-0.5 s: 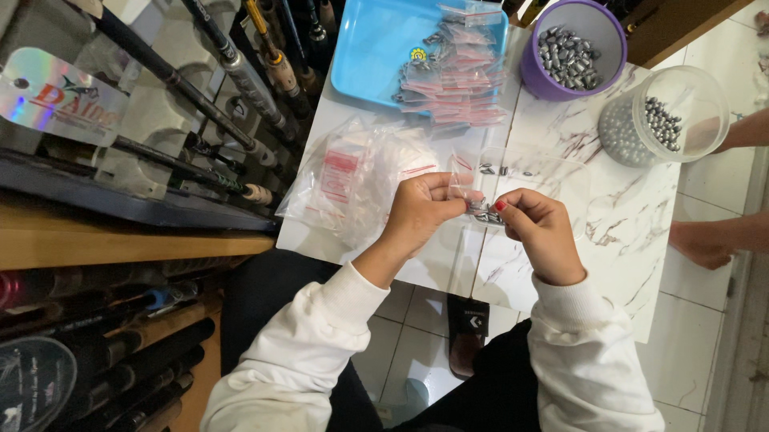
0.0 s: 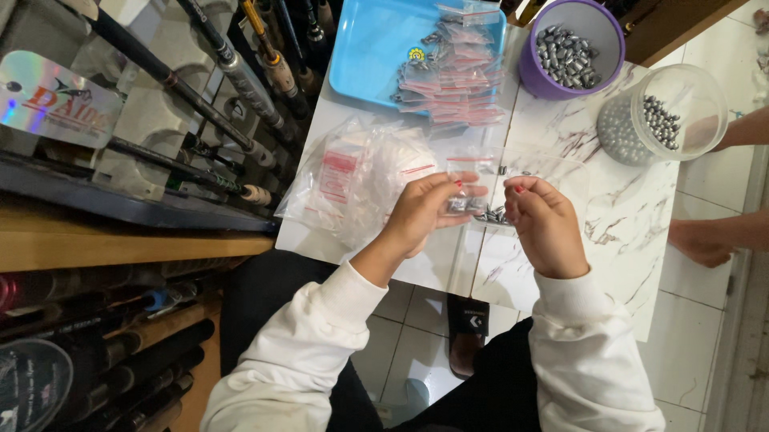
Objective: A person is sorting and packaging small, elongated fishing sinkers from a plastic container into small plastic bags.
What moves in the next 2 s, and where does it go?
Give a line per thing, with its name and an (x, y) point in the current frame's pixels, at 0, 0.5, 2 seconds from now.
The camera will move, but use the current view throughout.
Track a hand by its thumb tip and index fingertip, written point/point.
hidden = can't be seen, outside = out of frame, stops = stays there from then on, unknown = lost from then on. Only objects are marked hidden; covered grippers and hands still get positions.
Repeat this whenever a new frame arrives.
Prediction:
small clear zip bag with sinkers: (469, 190) (480, 209) (476, 227)
left hand: (461, 186)/(476, 175) (493, 229)/(479, 180) (477, 210)/(500, 199)
right hand: (518, 198)/(508, 183) (488, 203)/(494, 202) (491, 210)/(493, 207)

